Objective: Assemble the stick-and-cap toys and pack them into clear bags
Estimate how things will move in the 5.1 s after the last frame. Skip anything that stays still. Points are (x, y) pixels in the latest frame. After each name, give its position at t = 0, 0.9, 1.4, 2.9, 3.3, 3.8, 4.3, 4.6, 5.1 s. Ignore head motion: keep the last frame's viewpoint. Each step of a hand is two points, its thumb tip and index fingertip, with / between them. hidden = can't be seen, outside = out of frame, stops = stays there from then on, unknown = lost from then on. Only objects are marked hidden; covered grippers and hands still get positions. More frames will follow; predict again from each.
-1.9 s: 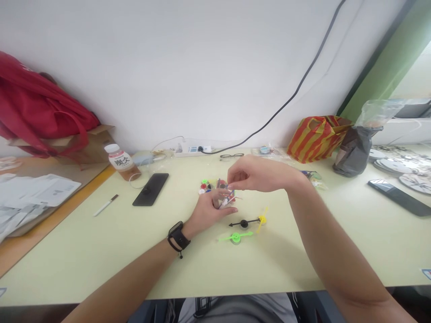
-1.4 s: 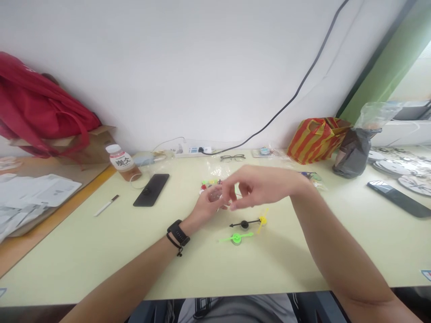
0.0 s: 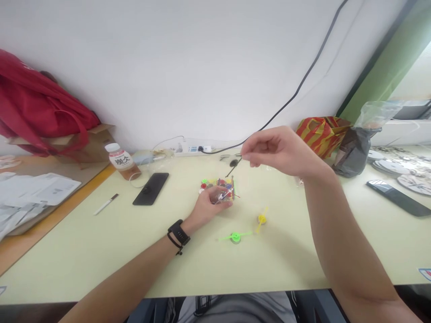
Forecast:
black stick-and-cap toy: (234, 163) (223, 186) (218, 191) (223, 200) (218, 197) (214, 194) (215, 195) (219, 202) (220, 203)
yellow stick-and-cap toy: (262, 219) (262, 219) (262, 219) (262, 219) (262, 219) (263, 218) (259, 211) (254, 160) (229, 163)
left hand: (234, 204)/(229, 194) (237, 205)/(233, 198) (235, 202)/(230, 196) (239, 213)/(237, 195) (237, 204)/(233, 196) (232, 195)/(227, 190) (233, 197)/(229, 193) (237, 207)/(234, 197) (238, 208)/(235, 200)
right hand: (248, 158)/(245, 158) (234, 182)/(226, 183) (227, 176)/(234, 185) unknown

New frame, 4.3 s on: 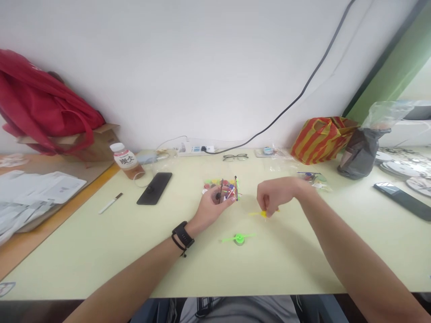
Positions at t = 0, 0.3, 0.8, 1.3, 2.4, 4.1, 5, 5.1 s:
black stick-and-cap toy: (218, 196) (223, 203) stops
yellow stick-and-cap toy: (263, 214) (262, 163) (235, 165) (236, 180) (241, 184) (229, 196) stops
green stick-and-cap toy: (239, 239) (239, 239) (239, 239) (239, 239) (239, 239) hidden (229, 168) (229, 167)
left hand: (237, 199)/(233, 194) (241, 208)/(238, 199) (242, 209)/(238, 201) (241, 209)/(238, 200) (240, 208)/(237, 199) (238, 208)/(236, 196) (239, 204)/(236, 197) (238, 203)/(235, 196)
right hand: (270, 221)/(269, 214) (263, 173)/(259, 166) (237, 167)/(237, 168) (245, 174)/(241, 179) (260, 173)/(252, 179) (235, 237)/(233, 244) (242, 162)/(238, 166) (242, 162)/(238, 165)

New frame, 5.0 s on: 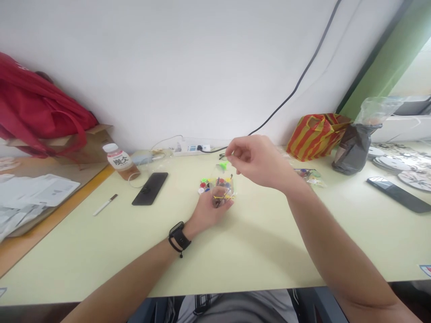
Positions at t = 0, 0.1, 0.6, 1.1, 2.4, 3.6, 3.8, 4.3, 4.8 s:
clear plastic bag of toys: (222, 195) (221, 195) (221, 195) (221, 196) (223, 197) (223, 197) (224, 200) (224, 203) (227, 208)
yellow stick-and-cap toy: (222, 194) (221, 194) (222, 195) (222, 197) hidden hidden (228, 205) (229, 207) (232, 209)
green stick-and-cap toy: (223, 166) (222, 165) (221, 176) (216, 189) (223, 193) (221, 194) (222, 197) (223, 199) (229, 203)
left hand: (233, 201)/(230, 195) (232, 201)/(230, 194) (232, 201)/(230, 194) (232, 200)/(231, 193) (233, 202)/(231, 194) (217, 183)/(226, 177) (219, 184)/(230, 186) (219, 185)/(229, 184) (222, 185)/(231, 181)
right hand: (233, 160)/(229, 163) (233, 159)/(229, 163) (232, 168)/(228, 173) (229, 178)/(225, 178) (212, 186)/(232, 199) (238, 196)/(233, 197) (238, 196)/(235, 198) (233, 203)/(225, 202) (233, 179)/(234, 163)

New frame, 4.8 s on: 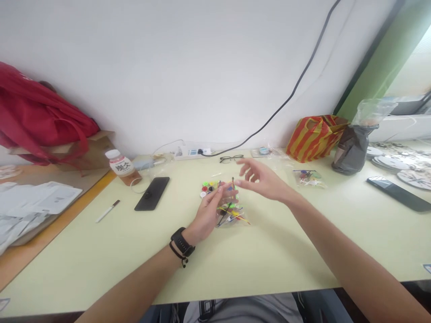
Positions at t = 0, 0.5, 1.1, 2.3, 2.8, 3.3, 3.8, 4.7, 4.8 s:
clear plastic bag of toys: (230, 212) (236, 214) (237, 221) (236, 217) (234, 213) (237, 216) (235, 212) (234, 222) (238, 224)
black stick-and-cap toy: (223, 212) (228, 216) (229, 221) (227, 217) (226, 214) (227, 216) (227, 212) (226, 221) (229, 223)
yellow stick-and-cap toy: (235, 214) (241, 219) (241, 225) (240, 220) (239, 217) (239, 218) (239, 215) (238, 223) (241, 225)
green stick-and-cap toy: (231, 206) (237, 210) (238, 216) (237, 212) (236, 209) (237, 210) (236, 207) (236, 216) (238, 216)
left hand: (224, 189)/(233, 185) (228, 193)/(230, 191) (230, 196)/(230, 192) (227, 197)/(225, 194) (223, 194)/(224, 194) (227, 197)/(226, 195) (224, 197)/(226, 196) (234, 204)/(233, 202) (235, 206)/(235, 205)
right hand: (235, 184)/(236, 167) (249, 193)/(248, 193) (245, 200)/(249, 201) (248, 197)/(246, 193) (251, 194)/(248, 195) (246, 196)/(244, 188) (250, 196)/(248, 196) (240, 202)/(239, 206) (240, 202)/(239, 207)

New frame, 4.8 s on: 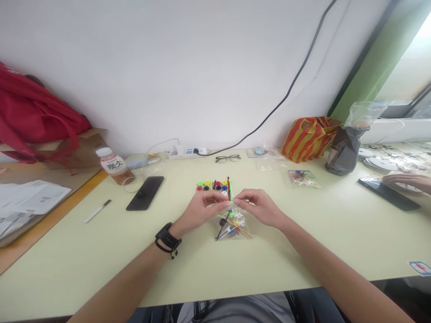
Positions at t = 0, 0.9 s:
clear plastic bag of toys: (232, 223) (235, 241)
black stick-and-cap toy: (223, 222) (225, 239)
yellow stick-and-cap toy: (235, 224) (240, 241)
green stick-and-cap toy: (232, 215) (236, 232)
left hand: (229, 205)/(229, 204) (230, 219)/(227, 222)
right hand: (234, 201)/(233, 206) (236, 221)/(247, 223)

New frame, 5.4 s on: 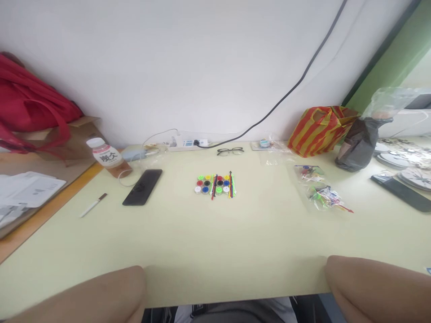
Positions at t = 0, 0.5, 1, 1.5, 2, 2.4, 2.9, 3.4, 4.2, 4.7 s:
green round cap: (219, 189) (219, 189) (219, 189) (219, 189) (221, 189) (226, 192) (248, 221) (249, 220) (247, 218) (245, 215)
green plastic stick: (234, 186) (234, 186) (234, 186) (234, 186) (234, 186) (234, 186) (234, 186) (236, 187) (237, 172) (233, 177)

